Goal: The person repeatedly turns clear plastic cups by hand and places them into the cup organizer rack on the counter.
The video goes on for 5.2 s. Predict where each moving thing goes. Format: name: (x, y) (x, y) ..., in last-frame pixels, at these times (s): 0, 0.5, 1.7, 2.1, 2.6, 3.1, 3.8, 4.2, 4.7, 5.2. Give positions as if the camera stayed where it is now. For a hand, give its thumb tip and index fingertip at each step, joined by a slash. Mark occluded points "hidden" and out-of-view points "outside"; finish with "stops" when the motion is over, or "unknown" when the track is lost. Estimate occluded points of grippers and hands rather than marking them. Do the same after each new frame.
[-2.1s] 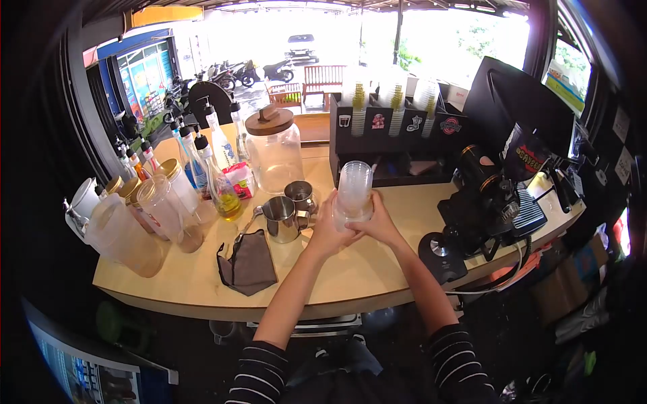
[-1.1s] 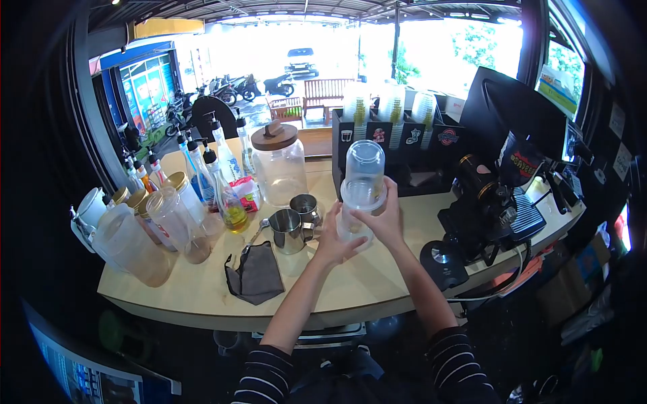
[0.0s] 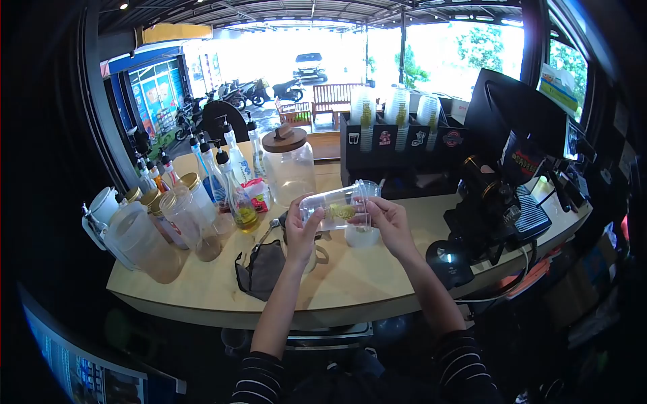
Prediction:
stack of clear plastic cups: (361, 235) (361, 235) (361, 235) (361, 235) (361, 235) (361, 235) (364, 215) (364, 217) (362, 232) (362, 232)
clear plastic cup with yellow logo: (340, 207) (344, 200) (433, 93) (430, 106) stops
clear plastic cup with yellow logo: hidden hidden hidden hidden hidden hidden (365, 202) (366, 203) (367, 180) (336, 208)
left hand: (320, 208)/(313, 196) (339, 198)/(332, 186) (408, 147)/(398, 118) (406, 148)/(401, 121) (405, 149)/(400, 121) (397, 156)/(396, 131) (374, 243)/(347, 201) (373, 241)/(345, 204) (356, 223)/(322, 191) (334, 229)/(315, 194)
right hand: (368, 203)/(354, 200) (380, 204)/(364, 197) (424, 89)/(432, 71) (422, 100)/(429, 85) (418, 111)/(426, 93) (402, 140)/(407, 113) (360, 238)/(369, 204) (358, 238)/(375, 207) (367, 214)/(390, 176) (364, 221)/(361, 196)

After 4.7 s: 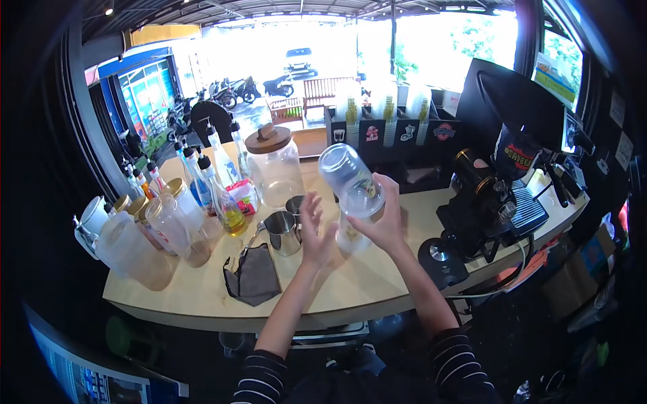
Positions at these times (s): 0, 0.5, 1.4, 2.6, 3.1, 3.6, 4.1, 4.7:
clear plastic cup with yellow logo: (351, 181) (318, 212) (330, 219) (327, 211) (341, 180) (377, 117) (358, 71) (349, 94)
left hand: (341, 226)/(306, 193) (318, 234)/(297, 198) (322, 244)/(306, 202) (325, 223)/(308, 194) (353, 195)/(334, 172) (381, 144)/(367, 111) (352, 129)/(336, 109) (350, 138)/(336, 117)
right hand: (353, 216)/(375, 176) (348, 225)/(345, 198) (365, 207)/(350, 202) (361, 212)/(346, 204) (373, 203)/(372, 189) (370, 120)/(376, 85) (349, 72)/(358, 43) (342, 91)/(341, 69)

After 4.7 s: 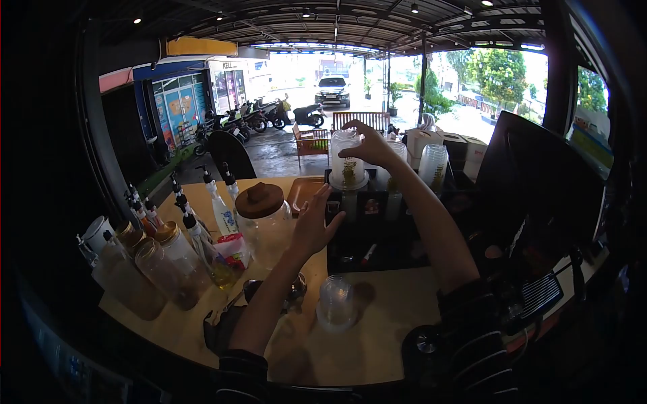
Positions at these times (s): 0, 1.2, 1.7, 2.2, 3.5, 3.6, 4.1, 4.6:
stack of clear plastic cups: (337, 302) (345, 292) (352, 287) (351, 294) (338, 304) stops
clear plastic cup with yellow logo: hidden (339, 292) (347, 286) (354, 295) (296, 294) (293, 304) stops
left hand: (342, 215)/(329, 188) (312, 294)/(321, 283) (317, 312)/(317, 290) (339, 336)/(325, 299) (279, 312)/(270, 280) (278, 327)/(264, 286) (275, 322)/(268, 282) (280, 321)/(273, 282)
right hand: (339, 156)/(342, 127) (329, 312)/(358, 278) (326, 323)/(349, 294) (330, 325)/(348, 300) (311, 326)/(326, 298) (332, 308)/(326, 292) (320, 315)/(312, 300) (323, 316)/(313, 302)

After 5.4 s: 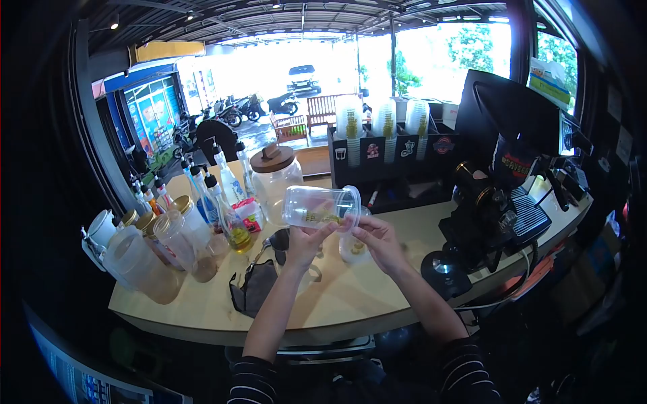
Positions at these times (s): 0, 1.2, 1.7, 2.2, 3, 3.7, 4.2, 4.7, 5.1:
stack of clear plastic cups: (355, 245) (355, 245) (355, 245) (355, 245) (362, 231) (366, 233) (365, 232) (362, 244) (361, 235)
clear plastic cup with yellow logo: (322, 208) (384, 98) (383, 113) stops
clear plastic cup with yellow logo: hidden hidden hidden hidden (361, 222) (377, 219) (377, 220) (383, 217) (390, 189)
left hand: (334, 223)/(322, 202) (382, 163)/(376, 134) (381, 166)/(376, 136) (376, 171)/(368, 143) (345, 231)/(340, 216) (361, 247)/(350, 229) (361, 253)/(351, 228) (363, 261)/(353, 237) (364, 260)/(349, 233)
right hand: (354, 231)/(343, 219) (373, 97)/(383, 75) (373, 114)/(384, 92) (371, 121)/(387, 94) (348, 257)/(361, 223) (363, 249)/(364, 233) (361, 255)/(368, 230) (365, 246)/(377, 224) (372, 223)/(393, 188)

